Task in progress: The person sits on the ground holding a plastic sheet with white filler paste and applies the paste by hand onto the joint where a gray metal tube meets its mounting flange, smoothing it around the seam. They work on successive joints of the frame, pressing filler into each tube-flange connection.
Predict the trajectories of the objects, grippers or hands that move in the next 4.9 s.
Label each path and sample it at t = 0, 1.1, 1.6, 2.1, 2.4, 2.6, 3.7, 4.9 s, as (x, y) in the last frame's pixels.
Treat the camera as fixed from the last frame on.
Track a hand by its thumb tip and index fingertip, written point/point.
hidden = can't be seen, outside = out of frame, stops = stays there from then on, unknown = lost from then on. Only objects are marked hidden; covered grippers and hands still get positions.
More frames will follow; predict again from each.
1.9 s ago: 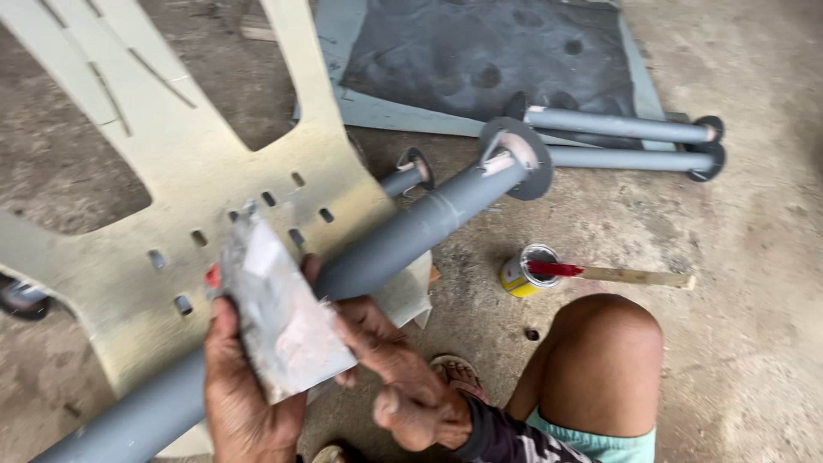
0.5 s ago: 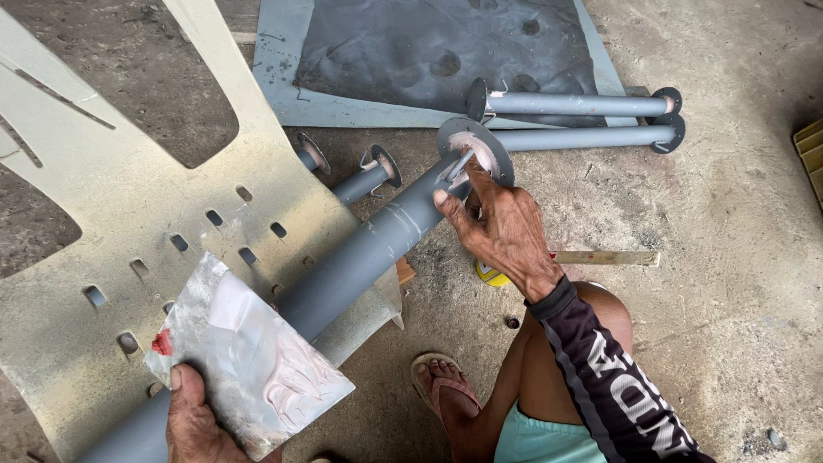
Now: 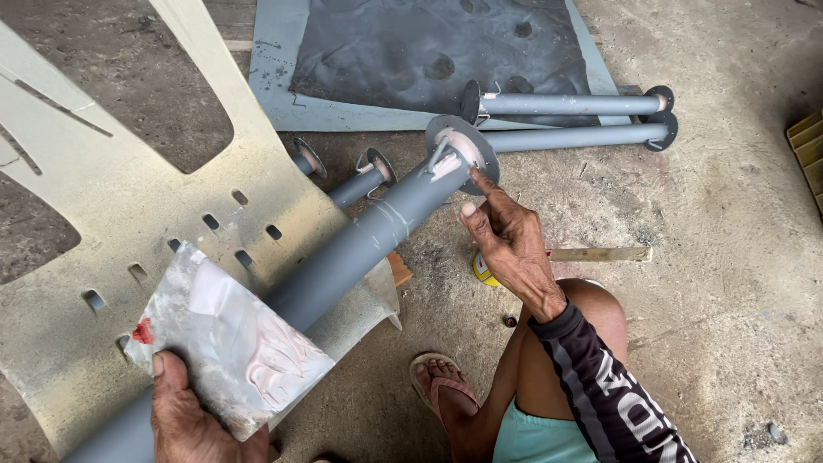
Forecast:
mixing sheet with pink filler and red dab: (225, 338) (231, 312) (244, 310) (296, 266) (303, 270) (289, 274) (295, 273) (201, 207)
long thick gray flanged tube: (306, 293) (306, 293) (306, 293) (306, 293) (306, 293) (306, 293) (306, 293) (231, 305)
left hand: (155, 361)/(189, 313) (165, 338)/(208, 294) (173, 321)/(217, 283) (269, 287)/(306, 306) (277, 285)/(309, 311) (263, 292)/(298, 329) (230, 285)/(271, 260) (133, 220)/(172, 193)
right hand: (461, 211)/(475, 172) (464, 324)/(431, 258) (389, 398)/(319, 317) (424, 303)/(374, 233) (378, 353)/(338, 277) (369, 373)/(333, 293) (408, 348)/(345, 269) (321, 398)/(282, 363)

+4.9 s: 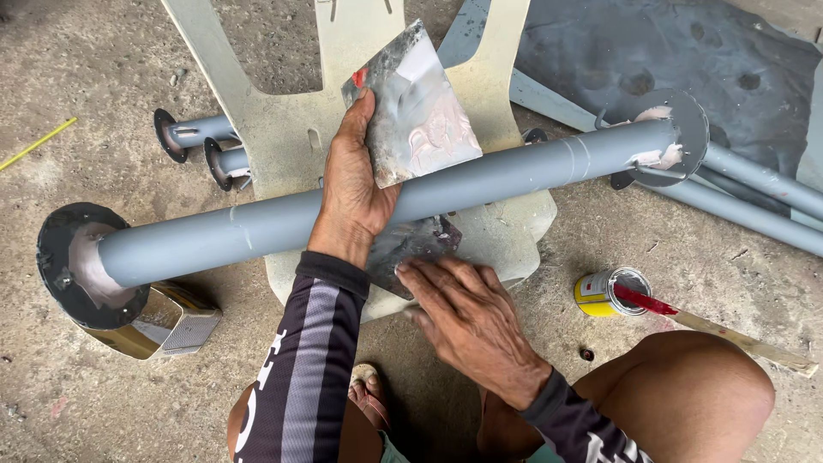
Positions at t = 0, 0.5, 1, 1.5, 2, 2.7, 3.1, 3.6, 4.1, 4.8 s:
mixing sheet with pink filler and red dab: (411, 108) (453, 97) (428, 117) (439, 127) (445, 137) (439, 132) (431, 136) (414, 145) (408, 145) (381, 162)
gray stained scraper sheet: (414, 253) (470, 270) (443, 286) (578, 296) (567, 175) (524, 183) (556, 187) (530, 167) (491, 288) (438, 331)
left hand: (364, 93)/(395, 86) (408, 76)/(439, 74) (390, 100)/(413, 111) (424, 125)/(436, 128) (437, 136)/(450, 146) (429, 133)/(443, 139) (408, 129)/(417, 122) (384, 135)/(412, 131) (373, 140)/(397, 132) (347, 153)/(376, 133)
right hand: (418, 316)/(409, 270) (504, 331)/(491, 305) (473, 318)/(493, 277) (594, 315)/(602, 293) (594, 200)/(563, 182) (541, 228)/(496, 208) (540, 208)/(550, 186) (550, 213)/(495, 189) (503, 262)/(500, 158) (433, 319)/(438, 199)

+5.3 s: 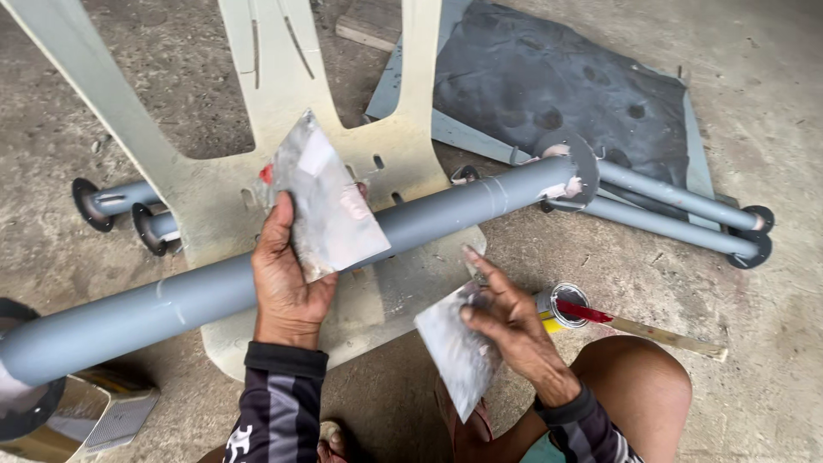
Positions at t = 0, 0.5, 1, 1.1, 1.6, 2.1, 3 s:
mixing sheet with pink filler and red dab: (321, 198) (348, 194) (356, 201) (354, 199) (354, 193) (355, 202) (354, 214)
gray stained scraper sheet: (463, 345) (468, 329) (432, 302) (421, 305) stops
left hand: (281, 197)/(313, 175) (310, 199)/(333, 191) (326, 210)/(342, 198) (326, 209)/(346, 200) (336, 212)/(361, 209) (339, 221)/(367, 221) (337, 233)/(364, 242)
right hand: (457, 318)/(466, 251) (485, 297)/(487, 247) (460, 284)/(476, 242) (454, 277)/(466, 238) (384, 264)/(430, 192) (406, 278)/(396, 233) (595, 199)/(586, 165)

